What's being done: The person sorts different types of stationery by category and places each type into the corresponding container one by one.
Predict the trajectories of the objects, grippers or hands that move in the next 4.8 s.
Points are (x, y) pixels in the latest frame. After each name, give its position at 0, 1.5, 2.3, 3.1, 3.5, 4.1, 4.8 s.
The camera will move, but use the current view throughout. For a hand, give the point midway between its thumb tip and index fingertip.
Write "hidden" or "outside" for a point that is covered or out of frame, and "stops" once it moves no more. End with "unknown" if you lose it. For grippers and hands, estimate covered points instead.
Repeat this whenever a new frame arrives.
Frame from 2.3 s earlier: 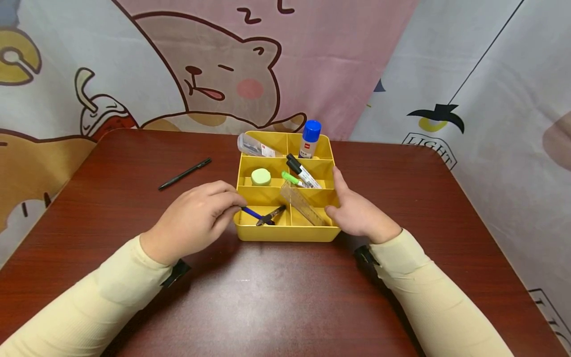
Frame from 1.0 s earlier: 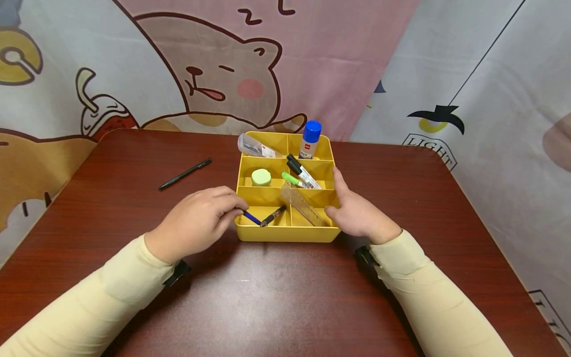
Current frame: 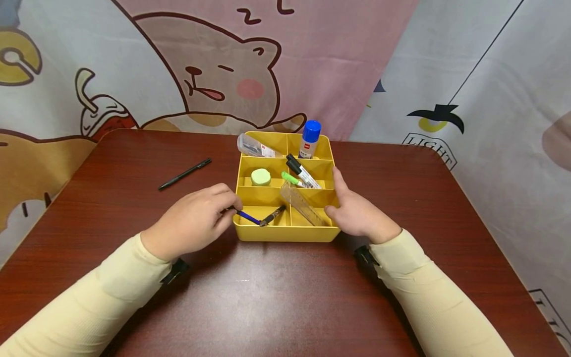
blue pen: (249, 217) (257, 213) (252, 202) (251, 179) stops
left hand: (238, 212) (241, 209) (233, 198) (231, 176) (246, 178) (251, 181) (236, 174)

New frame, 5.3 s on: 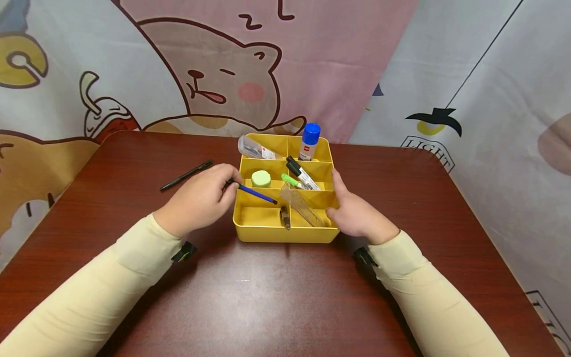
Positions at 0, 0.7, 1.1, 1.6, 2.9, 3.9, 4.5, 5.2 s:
blue pen: (253, 192) (268, 206) (264, 211) (259, 217) stops
slim black pen: (186, 176) (186, 176) (186, 176) (193, 172) (203, 166) (234, 196) (251, 205) (256, 206)
left hand: (241, 185) (268, 202) (279, 230) (185, 172) (180, 179) (206, 197) (226, 201) (237, 201)

